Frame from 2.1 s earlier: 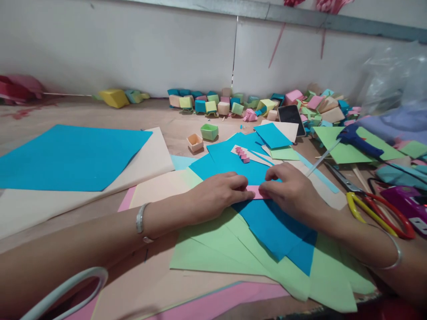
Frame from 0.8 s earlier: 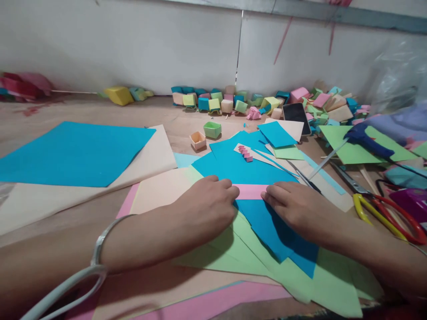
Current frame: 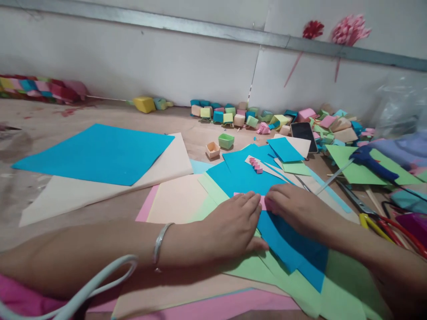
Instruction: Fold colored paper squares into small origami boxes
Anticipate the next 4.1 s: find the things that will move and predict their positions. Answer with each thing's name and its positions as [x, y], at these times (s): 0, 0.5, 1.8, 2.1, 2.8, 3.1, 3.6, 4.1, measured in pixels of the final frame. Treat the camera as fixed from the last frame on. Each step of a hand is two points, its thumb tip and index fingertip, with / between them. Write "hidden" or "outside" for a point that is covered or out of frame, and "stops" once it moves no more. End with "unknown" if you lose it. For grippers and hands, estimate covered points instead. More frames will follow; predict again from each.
pink folded paper strip: [263, 203] [252, 182] [253, 178] [252, 179] [246, 189] [249, 189] [248, 188] [249, 192]
left hand: [267, 244]/[263, 206] [237, 179]/[244, 178] [243, 172]/[242, 182] [243, 175]/[243, 180] [244, 188]/[245, 184] [234, 196]/[231, 203] [240, 183]/[237, 180] [236, 187]/[238, 193]
right hand: [274, 206]/[273, 208] [269, 179]/[265, 181] [266, 175]/[265, 182] [264, 175]/[266, 183] [256, 185]/[259, 189] [256, 185]/[260, 189] [258, 184]/[260, 189] [266, 185]/[266, 193]

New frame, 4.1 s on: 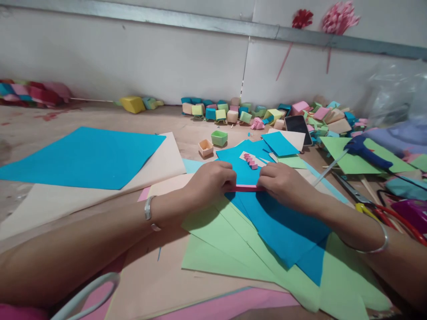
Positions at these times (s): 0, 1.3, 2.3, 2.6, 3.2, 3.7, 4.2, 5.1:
right hand: [261, 181]/[262, 189] [263, 185]/[259, 190] [261, 190]/[269, 195] [261, 188]/[268, 194] [264, 185]/[265, 189] [262, 183]/[268, 189] [264, 187]/[270, 192] [271, 191]/[271, 196]

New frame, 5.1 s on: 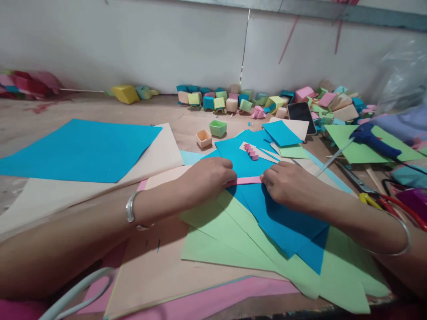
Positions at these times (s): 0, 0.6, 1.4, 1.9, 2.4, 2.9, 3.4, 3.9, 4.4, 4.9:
pink folded paper strip: [248, 180] [252, 179] [251, 176] [254, 166] [253, 167] [252, 170] [253, 168] [251, 174] [245, 182] [244, 198]
left hand: [232, 180]/[229, 186] [237, 193]/[238, 190] [241, 182]/[235, 182] [238, 174]/[242, 177] [238, 175]/[243, 178] [239, 177]/[249, 174] [241, 177]/[251, 174] [248, 184]/[245, 186] [240, 185]/[230, 194] [241, 199]/[234, 208]
right hand: [271, 182]/[270, 187] [271, 183]/[270, 189] [265, 172]/[258, 174] [260, 173]/[253, 157] [261, 172]/[254, 154] [262, 176]/[262, 173] [261, 166]/[263, 155] [260, 167]/[256, 156] [255, 179]/[248, 180] [251, 196]/[252, 201]

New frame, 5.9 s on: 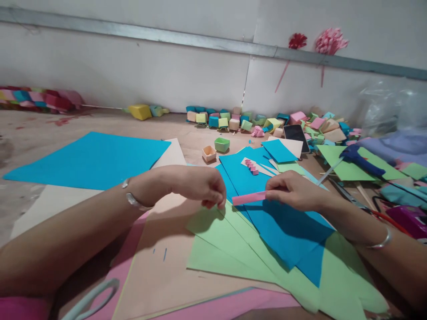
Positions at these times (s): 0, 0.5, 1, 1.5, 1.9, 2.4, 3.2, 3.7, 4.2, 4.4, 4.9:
pink folded paper strip: [251, 197] [246, 209] [245, 192] [242, 165] [240, 165] [232, 171] [243, 186] [245, 183] [249, 180] stops
left hand: [226, 198]/[224, 209] [247, 216]/[236, 227] [237, 200]/[230, 207] [231, 147]/[227, 154] [242, 163]/[243, 166] [234, 162]/[231, 166] [249, 178]/[252, 189] [251, 185]/[255, 189] [245, 180]/[250, 178] [246, 181]/[250, 180] [250, 178]/[252, 180]
right hand: [263, 198]/[273, 205] [250, 210]/[260, 220] [257, 196]/[267, 206] [256, 174]/[257, 186] [253, 178]/[254, 190] [260, 181]/[254, 177] [250, 190]/[254, 196] [252, 189]/[257, 196] [252, 190]/[252, 182] [254, 188]/[252, 186] [257, 182]/[257, 188]

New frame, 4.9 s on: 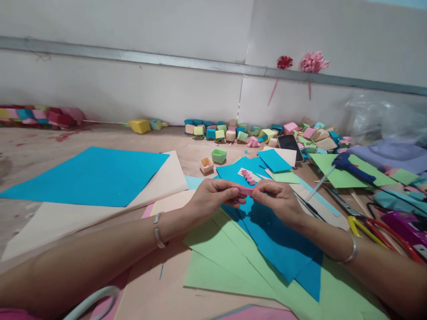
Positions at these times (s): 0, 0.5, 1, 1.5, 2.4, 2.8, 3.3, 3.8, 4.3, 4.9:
pink folded paper strip: [246, 191] [245, 200] [244, 199] [246, 198] [241, 186] [237, 181] [234, 181] [232, 179] [229, 175] [239, 177]
left hand: [246, 190]/[248, 192] [244, 202]/[247, 200] [243, 202]/[244, 204] [245, 203]/[247, 206] [236, 190]/[240, 195] [235, 187]/[239, 193] [232, 184]/[239, 187] [231, 186]/[239, 181] [233, 178]/[237, 172] [232, 176]/[236, 179]
right hand: [253, 193]/[254, 200] [248, 199]/[250, 208] [249, 198]/[251, 205] [250, 200]/[250, 204] [244, 186]/[245, 191] [241, 181]/[244, 188] [238, 184]/[234, 184] [239, 188]/[228, 172] [237, 186]/[225, 168] [241, 178]/[239, 175]

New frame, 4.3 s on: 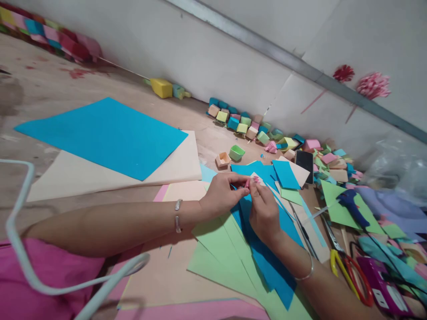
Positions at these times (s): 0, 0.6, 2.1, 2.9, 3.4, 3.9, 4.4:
pink folded paper strip: [248, 184] [257, 189] [254, 191] [258, 191] [258, 191] [254, 193] [251, 202]
left hand: [251, 189]/[256, 183] [250, 185]/[252, 189] [251, 190]/[253, 194] [255, 196]/[259, 195] [253, 192]/[258, 194] [257, 195]/[255, 192] [254, 207]/[249, 203]
right hand: [252, 197]/[250, 178] [258, 190]/[257, 186] [258, 194]/[256, 199] [259, 191]/[256, 192] [258, 190]/[256, 191] [256, 191]/[254, 193] [251, 199]/[254, 203]

